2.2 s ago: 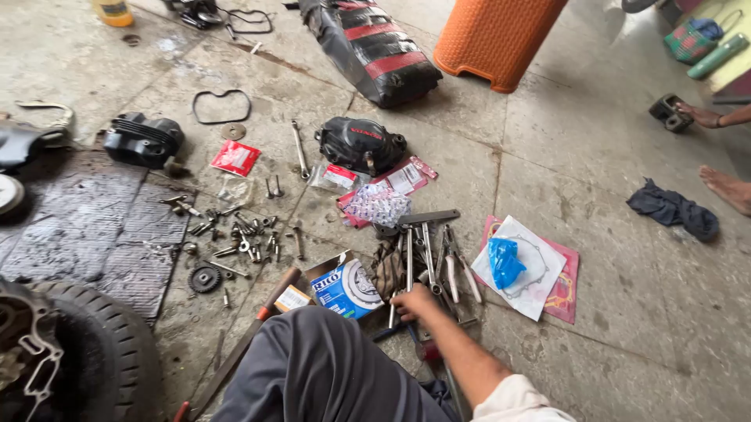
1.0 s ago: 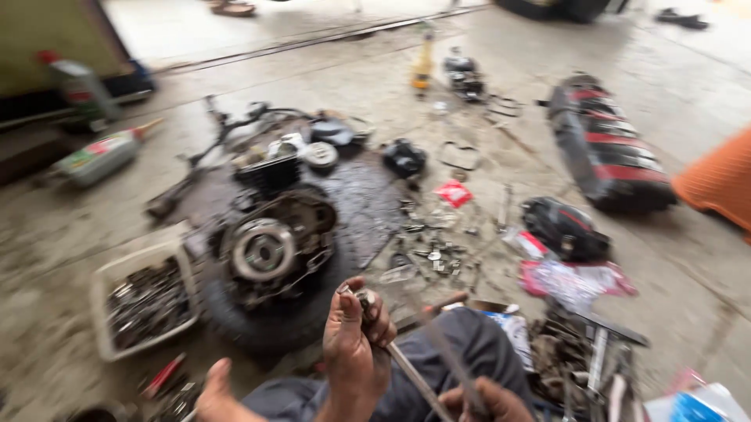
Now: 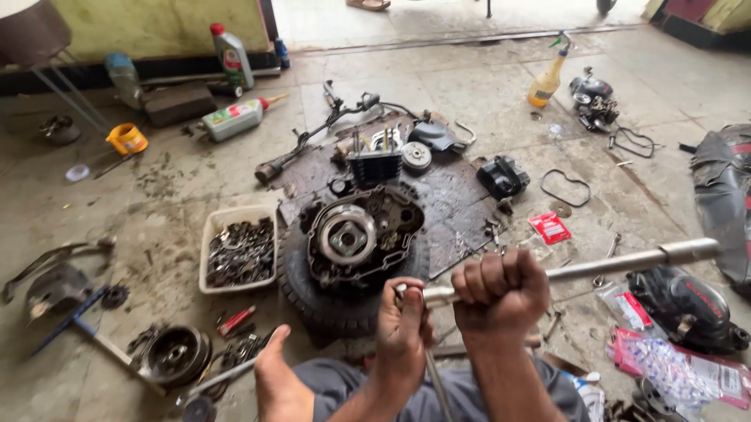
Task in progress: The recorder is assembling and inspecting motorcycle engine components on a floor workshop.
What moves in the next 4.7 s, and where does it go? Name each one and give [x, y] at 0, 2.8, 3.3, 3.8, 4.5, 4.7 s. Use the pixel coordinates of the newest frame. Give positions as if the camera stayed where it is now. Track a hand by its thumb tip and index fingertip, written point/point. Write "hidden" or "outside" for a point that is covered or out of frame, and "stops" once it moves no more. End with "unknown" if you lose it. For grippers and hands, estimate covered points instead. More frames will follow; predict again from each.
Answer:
large steel T-handle socket wrench: [563, 273] hidden hidden [420, 320] [451, 334] [447, 333]
thin steel socket wrench: [435, 381] outside hidden hidden hidden hidden
short steel socket: hidden hidden hidden [665, 390] [541, 244] [534, 243]
right hand: [531, 248]/[517, 285] outside outside [668, 381]/[664, 392] [560, 234]/[538, 229] [565, 237]/[548, 230]

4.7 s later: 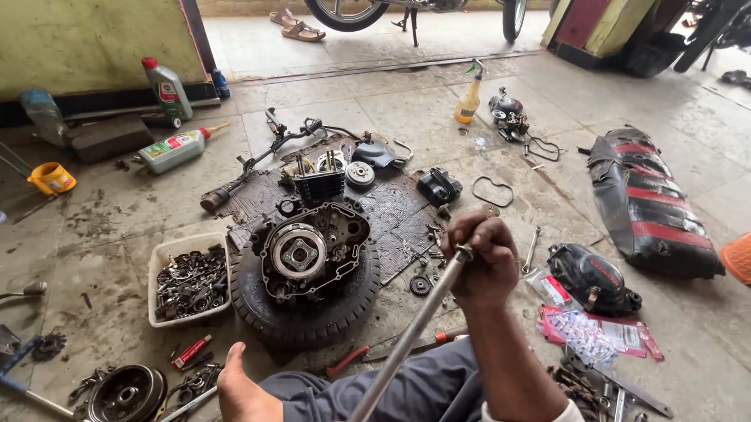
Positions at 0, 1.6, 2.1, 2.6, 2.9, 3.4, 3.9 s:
large steel T-handle socket wrench: [407, 342] hidden [359, 342] [338, 300] [329, 292] [324, 290] [303, 279]
short steel socket: [465, 252] hidden [296, 296] [297, 255] [297, 251] [296, 251] [286, 245]

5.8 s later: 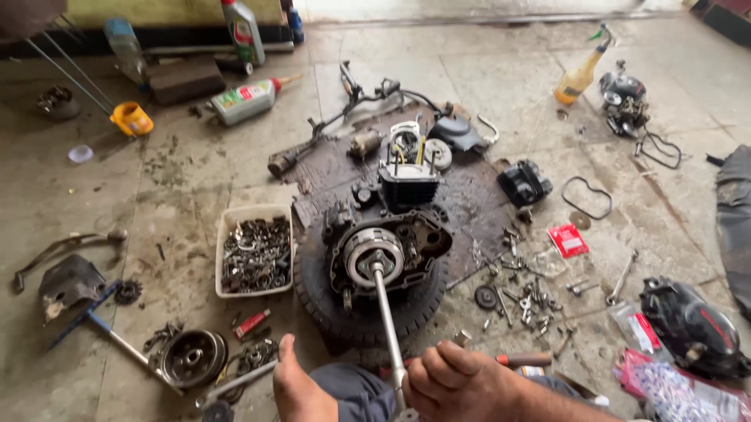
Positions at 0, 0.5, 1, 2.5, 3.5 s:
short steel socket: [377, 268] [376, 280] [384, 287] [367, 280] [373, 276]
motorcycle engine with exposed clutch: [388, 243] [390, 245] [396, 251] [372, 249] [382, 243]
right hand: [423, 388]/[412, 378] [437, 398]/[442, 397] [434, 409]/[441, 398] [473, 358]/[505, 312] [472, 367]/[513, 340]

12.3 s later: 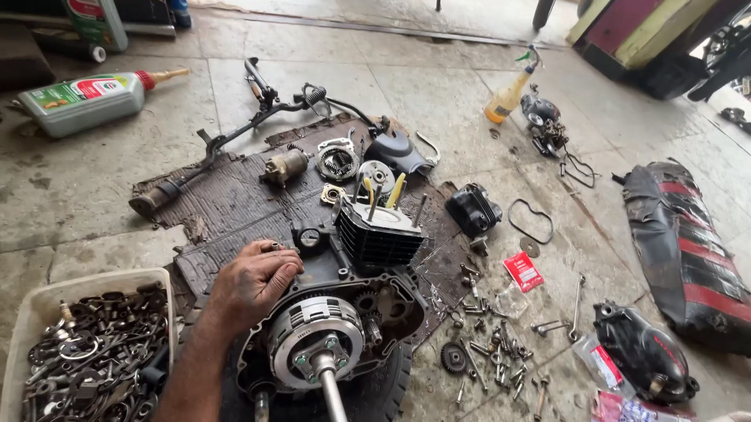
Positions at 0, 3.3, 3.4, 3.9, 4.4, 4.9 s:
short steel socket: hidden hidden hidden hidden [362, 420] outside
motorcycle engine with exposed clutch: [334, 311] [346, 323] [343, 323] [353, 318] stops
left hand: [294, 266]/[298, 266] [305, 278]/[308, 280] [304, 280]/[306, 283] outside outside outside

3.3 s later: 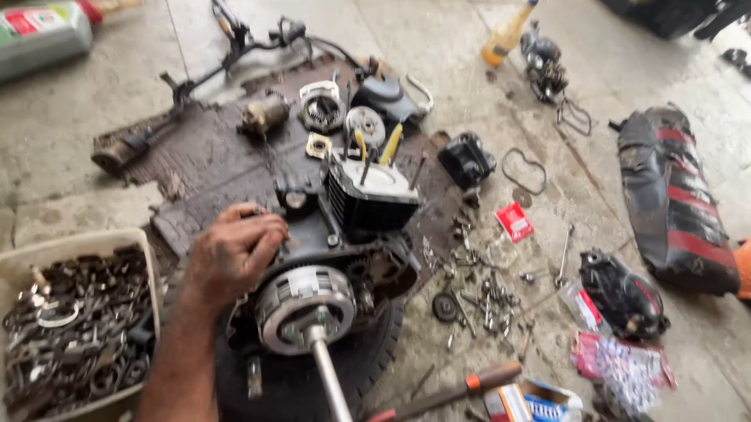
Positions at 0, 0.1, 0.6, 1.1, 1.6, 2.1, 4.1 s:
large steel T-handle socket wrench: hidden hidden hidden outside outside outside [310, 385]
short steel socket: hidden hidden hidden [340, 390] outside [327, 394] [296, 306]
left hand: [278, 233]/[283, 235] [277, 236]/[281, 238] outside outside outside [341, 414]/[344, 368] outside

